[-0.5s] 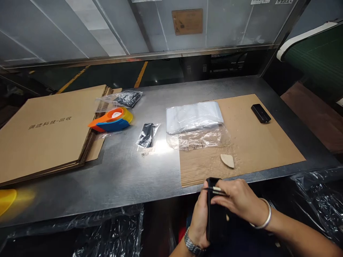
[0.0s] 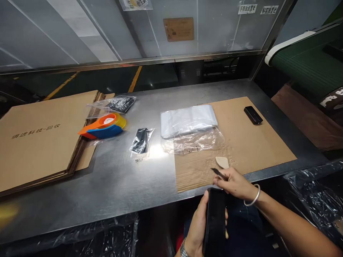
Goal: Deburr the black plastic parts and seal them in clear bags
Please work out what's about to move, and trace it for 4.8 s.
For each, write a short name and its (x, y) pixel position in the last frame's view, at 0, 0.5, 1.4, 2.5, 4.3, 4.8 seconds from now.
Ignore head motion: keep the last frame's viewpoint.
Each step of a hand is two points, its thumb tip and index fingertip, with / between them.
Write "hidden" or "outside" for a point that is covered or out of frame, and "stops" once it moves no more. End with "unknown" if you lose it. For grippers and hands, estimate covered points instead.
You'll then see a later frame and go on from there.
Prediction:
black plastic housing: (215, 221) (215, 216) (201, 195) (202, 162) stops
white utility knife: (223, 176) (230, 185) (227, 194) (246, 150) stops
clear plastic bag: hidden hidden hidden (193, 141) (210, 158) (204, 174)
left hand: (207, 190)/(226, 212) (203, 190)/(222, 201) (190, 178)/(205, 175) (197, 156)/(193, 148) (201, 151)/(201, 152) (195, 162)/(195, 161)
right hand: (213, 182)/(222, 190) (216, 183)/(218, 190) (220, 209)/(215, 185) (200, 135)/(200, 133) unknown

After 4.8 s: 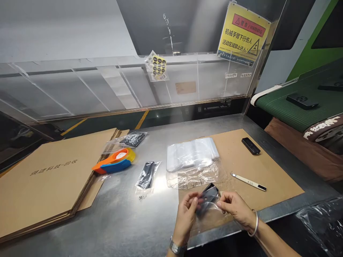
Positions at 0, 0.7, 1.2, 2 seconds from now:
black plastic housing: (207, 198) (207, 198) (205, 199) (206, 228)
clear plastic bag: (208, 212) (203, 220) (170, 216) (180, 210)
left hand: (199, 198)/(199, 196) (195, 230)/(195, 219) (169, 221)/(169, 213) (189, 224)/(191, 218)
right hand: (215, 201)/(221, 208) (204, 227)/(205, 234) (203, 207)/(207, 219) (217, 227)/(219, 239)

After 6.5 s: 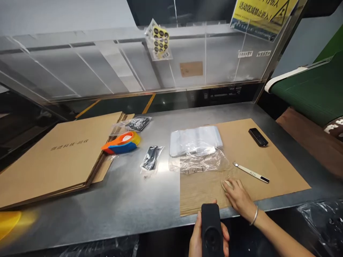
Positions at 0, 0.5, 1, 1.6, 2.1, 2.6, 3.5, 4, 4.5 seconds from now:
black plastic housing: (212, 231) outside outside outside outside (213, 249) outside outside outside
beige wedge-shaped pad: (225, 187) (228, 250) (237, 243) (236, 239) (233, 212) (233, 223) (223, 250) (232, 252) (224, 252)
left hand: (201, 210)/(221, 204) (213, 236)/(231, 238) (209, 235)/(237, 252) (212, 237)/outside (212, 227)/(232, 226) (198, 222)/(205, 207) unknown
right hand: (227, 191)/(221, 182) outside/(219, 252) outside/(223, 237) (244, 252)/(223, 234) (242, 222)/(228, 205) (241, 235)/(228, 216) outside/(218, 251) outside/(221, 255) outside/(220, 256)

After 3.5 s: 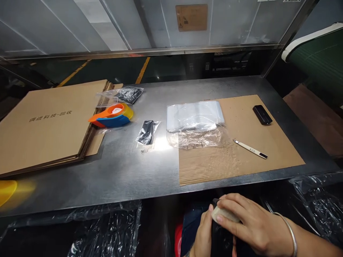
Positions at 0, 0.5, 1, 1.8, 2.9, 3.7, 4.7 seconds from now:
black plastic housing: (217, 225) (220, 233) (222, 237) hidden (202, 209) (207, 207) (211, 211)
white utility knife: (250, 148) (250, 148) (250, 148) (250, 148) (250, 148) (250, 148) (243, 158)
beige wedge-shaped pad: (223, 215) (231, 216) (224, 216) (233, 211) (220, 221) (215, 166) (227, 158)
right hand: (238, 232)/(219, 216) (241, 234)/(221, 219) (240, 235)/(220, 220) (241, 219)/(218, 208) (228, 229)/(211, 220) (220, 171)/(211, 161) (241, 158)/(239, 154)

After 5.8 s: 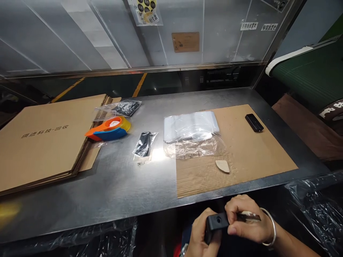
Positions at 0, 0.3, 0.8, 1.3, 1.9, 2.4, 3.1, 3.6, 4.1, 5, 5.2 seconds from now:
black plastic housing: (216, 224) (218, 229) (221, 229) (220, 227) (196, 205) (186, 199) (183, 200) (180, 201) (169, 212) (169, 216) (167, 210)
white utility knife: (247, 217) (245, 209) (233, 209) (232, 206) (228, 211) (213, 227) (208, 231) (208, 232) (206, 230) (205, 230) (210, 217)
left hand: (220, 233)/(222, 227) (218, 232)/(223, 220) (223, 239)/(227, 220) (220, 231)/(224, 218) (182, 190)/(191, 176) (172, 189)/(175, 174) (166, 194)/(170, 175) (162, 199)/(164, 179) (145, 227)/(140, 200) (145, 234)/(135, 210) (145, 223)/(139, 200)
right hand: (228, 233)/(234, 229) (230, 222)/(217, 211) (224, 242)/(223, 220) (218, 234)/(222, 218) (228, 209)/(224, 223) (213, 226)/(224, 245) (209, 230)/(217, 252) (207, 231)/(216, 256) (215, 231)/(206, 224) (219, 231)/(207, 219) (221, 216)/(208, 205)

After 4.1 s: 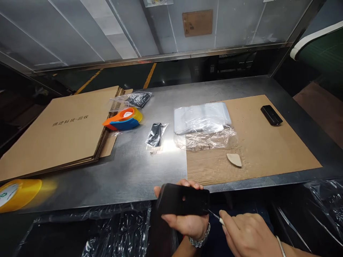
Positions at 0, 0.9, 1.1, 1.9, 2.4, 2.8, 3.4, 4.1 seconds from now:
black plastic housing: (184, 201) (184, 205) (181, 198) (188, 197) (192, 197) (195, 193) (206, 195) (217, 197)
white utility knife: (223, 223) (221, 223) (226, 210) (227, 213) (230, 209) (233, 206) (230, 206) (222, 215)
left hand: (162, 213)/(156, 187) (163, 220)/(152, 196) (161, 209)/(155, 187) (171, 190)/(174, 171) (172, 193)/(174, 172) (179, 183)/(182, 167) unknown
right hand: (229, 224)/(219, 216) (234, 225)/(220, 211) (236, 210)/(222, 198) (229, 214)/(223, 201) (231, 211)/(226, 198) (231, 207)/(236, 213) (229, 205)/(236, 214) (220, 222)/(229, 222)

